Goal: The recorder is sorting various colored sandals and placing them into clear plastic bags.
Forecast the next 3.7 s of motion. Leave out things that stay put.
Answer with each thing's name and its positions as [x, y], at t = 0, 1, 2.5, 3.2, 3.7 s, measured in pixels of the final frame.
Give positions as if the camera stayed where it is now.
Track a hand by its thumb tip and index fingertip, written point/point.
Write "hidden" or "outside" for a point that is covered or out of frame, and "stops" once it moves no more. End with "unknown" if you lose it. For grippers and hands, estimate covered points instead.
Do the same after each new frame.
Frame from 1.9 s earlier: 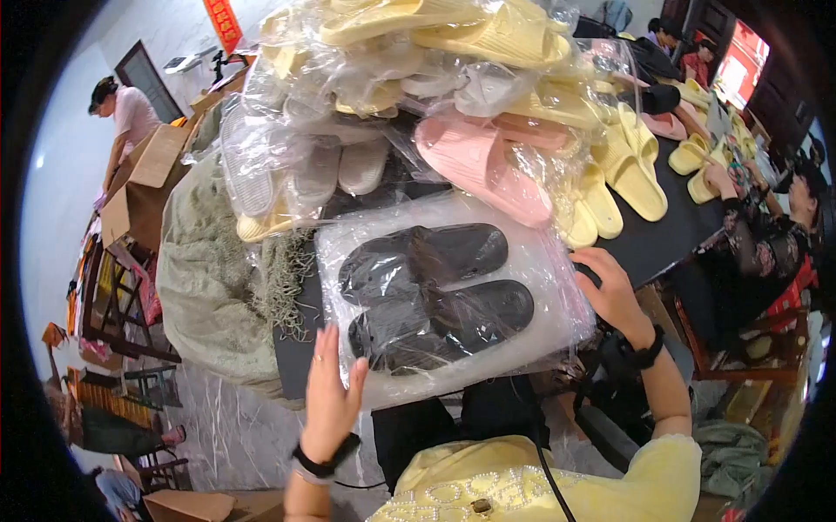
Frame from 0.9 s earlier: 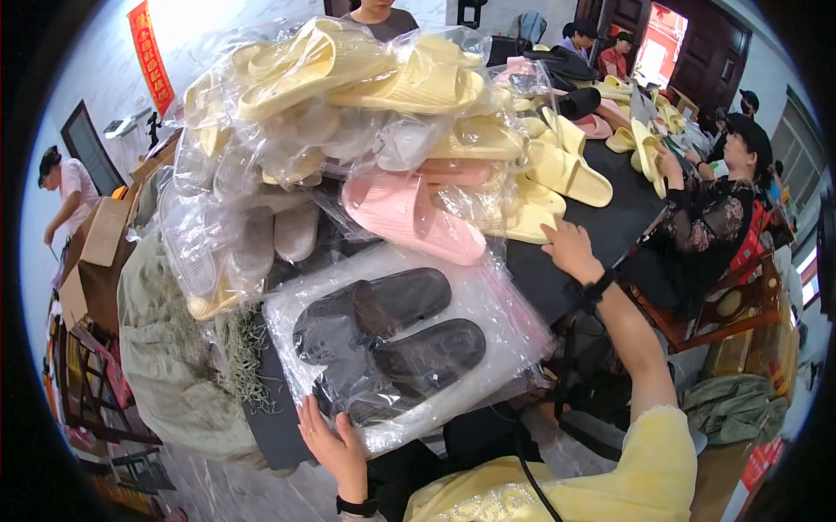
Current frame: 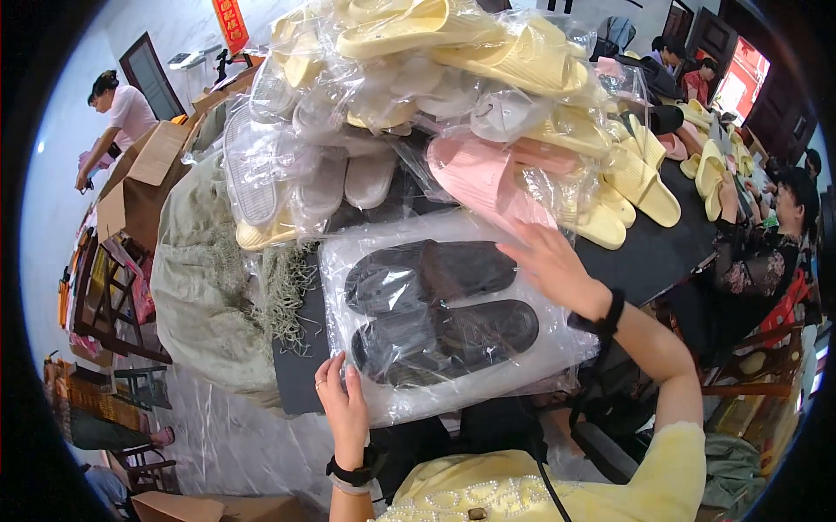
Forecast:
pair of pink sandals: [496, 180] [511, 143] stops
clear plastic bag: [500, 180] [514, 143] stops
left hand: [352, 370]/[341, 356] [357, 370]/[348, 373] [360, 356]/[346, 369] [336, 368]/[331, 385] [351, 363]/[339, 371]
right hand: [531, 265]/[515, 242] [557, 197]/[543, 187] [579, 333]/[595, 310] [576, 341]/[587, 317] [594, 323]/[603, 302]

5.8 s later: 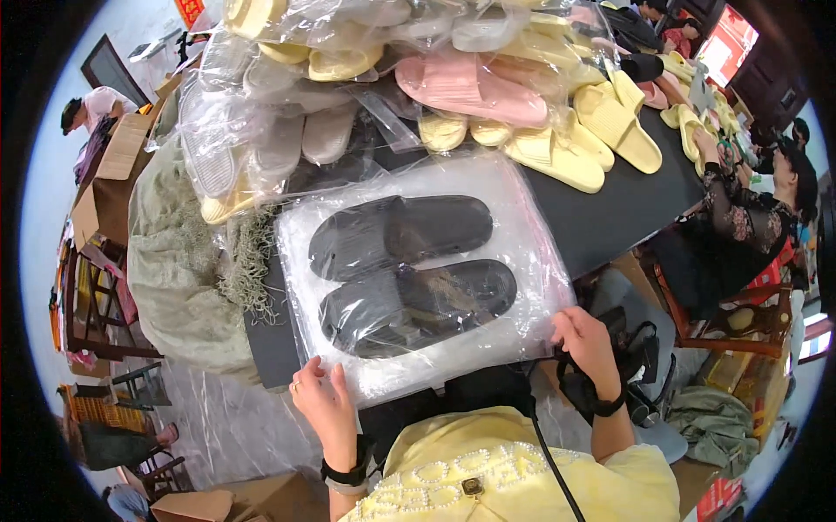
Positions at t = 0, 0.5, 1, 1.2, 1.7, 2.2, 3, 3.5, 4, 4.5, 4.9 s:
pair of black sandals: [410, 274] [408, 273] [421, 268] [419, 267] [415, 268] [416, 271] [410, 268] [494, 245] [625, 176] [383, 308] [384, 239]
left hand: [336, 371]/[317, 360] [320, 363]/[317, 365] [316, 363]/[313, 368] [314, 364]/[308, 379] [314, 372]/[308, 374] [379, 360]/[334, 331] [398, 372]/[353, 340] [404, 362]/[361, 335] [402, 366]/[342, 345] [417, 372]/[393, 344] [413, 364]/[378, 335]
right hand: [558, 322]/[559, 321] [555, 337]/[557, 353] [581, 301]/[580, 317] [580, 296]/[578, 308] [572, 299]/[579, 303] [548, 281]/[544, 297] [448, 283]/[423, 251] [522, 250]/[522, 236] [665, 206]/[668, 171] [396, 302]/[395, 293] [399, 242]/[402, 232]

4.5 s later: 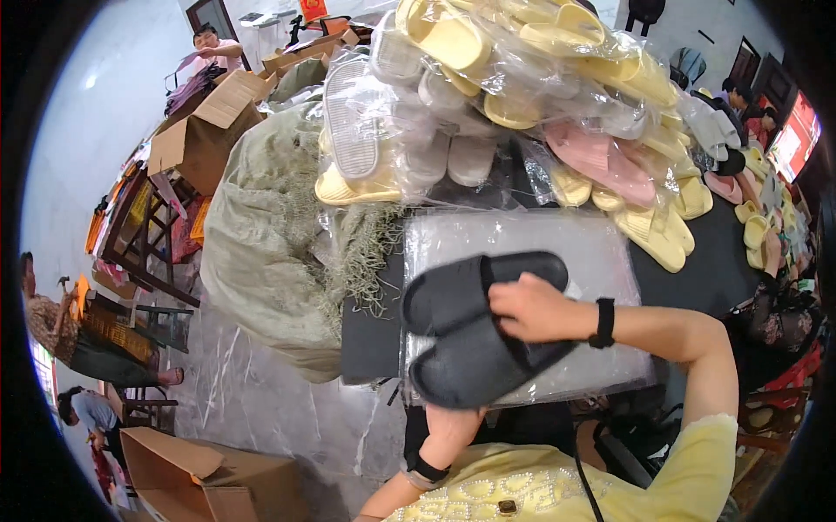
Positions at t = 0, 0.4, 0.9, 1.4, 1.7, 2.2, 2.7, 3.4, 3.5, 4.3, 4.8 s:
pair of black sandals: [483, 329] [500, 268] [609, 310] [729, 244] [725, 253] stops
pair of pink sandals: [601, 162] [601, 162] [601, 162] [601, 162] [601, 157] [609, 137] [546, 276] [514, 307] [513, 306] [514, 310] [533, 292]
clear plastic bag: [604, 162] [604, 162] [604, 162] [604, 162] [602, 158] [607, 139] [556, 278] [529, 307] [527, 306] [524, 308] [532, 303]
left hand: [492, 395]/[477, 365] [492, 387]/[469, 353] [483, 383]/[461, 349] [484, 381]/[457, 340] [484, 381]/[457, 343] [492, 379]/[465, 344] [489, 376]/[464, 347] [450, 375]/[422, 333] [451, 374]/[424, 330] [444, 388]/[430, 393] [434, 377]/[426, 385]
right hand: [504, 326]/[504, 317] [519, 273]/[524, 265] [631, 320]/[636, 312] [747, 243]/[751, 229] [628, 211]/[633, 187] [643, 157]/[640, 145] [613, 328]/[617, 291] [606, 274]/[606, 276] [602, 271]/[601, 278] [598, 254]/[599, 240] [616, 214]/[625, 206]

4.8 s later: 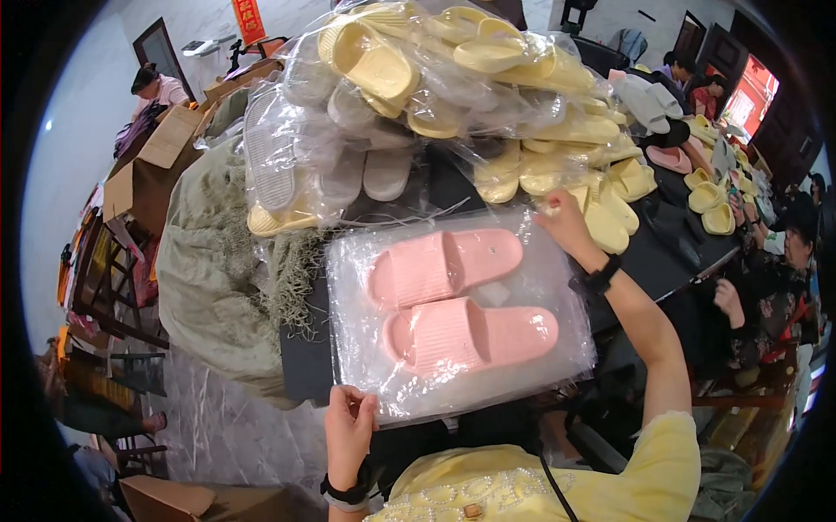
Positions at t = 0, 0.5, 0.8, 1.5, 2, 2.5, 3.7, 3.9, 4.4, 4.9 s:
pair of pink sandals: [457, 300] [450, 302] [446, 310] [575, 276] [642, 243] [483, 318] [481, 291] stops
left hand: [371, 396]/[365, 404] [367, 383]/[361, 387] [375, 385]/[370, 392] [350, 388]/[349, 401] [363, 386]/[336, 359] [440, 387]/[405, 340] [340, 237]/[330, 248] [335, 230]/[332, 243] [342, 258]/[330, 250] [395, 406]/[375, 364]
right hand: [541, 207]/[550, 196] [510, 324]/[496, 304] [468, 313]/[465, 296] [600, 278]/[589, 271] [659, 245]/[639, 224] [496, 320]/[493, 306] [492, 297]/[488, 274] [490, 300]/[486, 279] [493, 294]/[491, 276] [496, 292]/[494, 274]

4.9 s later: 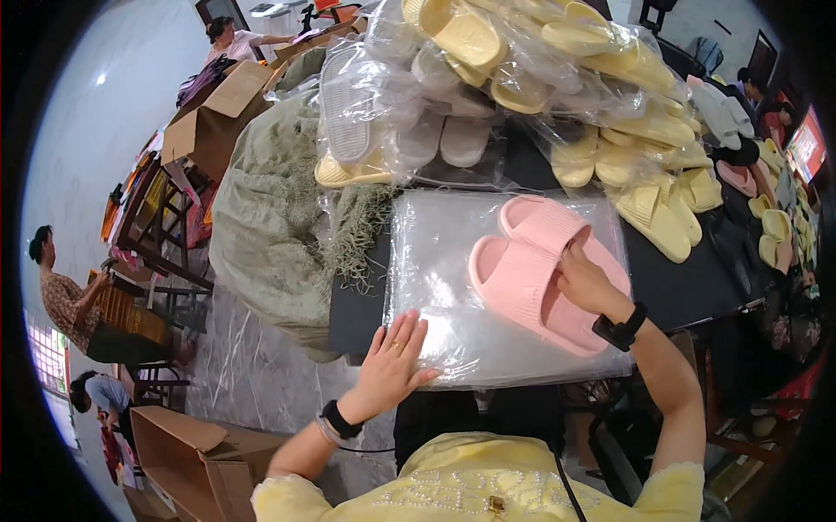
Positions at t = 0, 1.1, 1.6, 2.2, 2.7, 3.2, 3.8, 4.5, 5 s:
pair of pink sandals: [545, 274] [490, 287] [604, 294] [743, 203] stops
pair of light grey sandals: [346, 107] [346, 107] [346, 107] [346, 107] [346, 107] [351, 108] [273, 103] [474, 279] [500, 260]
clear plastic bag: [349, 104] [349, 104] [349, 104] [349, 104] [349, 104] [354, 105] [277, 103] [485, 280] [512, 271]
left hand: [437, 373]/[427, 327] [463, 361]/[437, 322] [451, 361]/[422, 318] [453, 359]/[422, 318] [418, 331]/[420, 296] [354, 140]/[349, 154] [246, 83]/[248, 77] [386, 243]/[373, 224] [372, 287]/[372, 303]
right hand: [561, 277]/[561, 259] [508, 288]/[506, 279] [628, 298]/[632, 292] [683, 201]/[681, 186] [547, 274]/[522, 278] [543, 275]/[519, 279] [541, 274]/[517, 278] [562, 247]/[522, 256] [616, 236]/[567, 227]

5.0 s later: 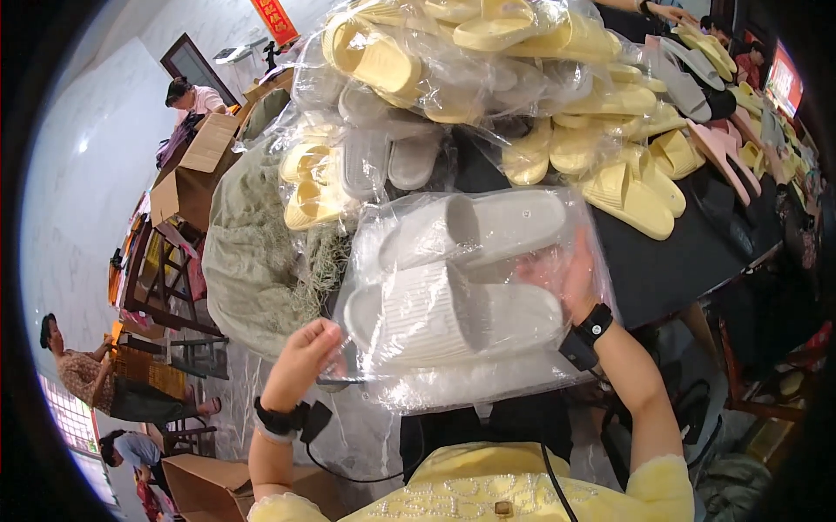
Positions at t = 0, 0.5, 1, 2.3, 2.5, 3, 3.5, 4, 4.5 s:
pair of light grey sandals: [457, 278] [469, 288] [473, 299] [479, 298] [477, 291] [475, 291] [472, 292] [585, 271] [592, 234]
clear plastic bag: [470, 287] [478, 292] [486, 302] [488, 300] [489, 299] [479, 299] [463, 305] [466, 306] [453, 298]
left hand: [336, 325]/[340, 339] [361, 348]/[361, 356] [365, 355]/[369, 353] [368, 355]/[372, 363] [373, 357]/[376, 366] [415, 360]/[384, 328] [426, 360]/[393, 330] [450, 364]/[402, 328] [455, 367]/[405, 330]
right hand: [583, 226]/[529, 227] [563, 230]/[540, 226] [566, 293]/[575, 285] [586, 334]/[591, 346] [616, 310]/[618, 309] [577, 319]/[572, 290] [486, 307]/[481, 279] [607, 276]/[605, 263] [642, 255]/[631, 234]

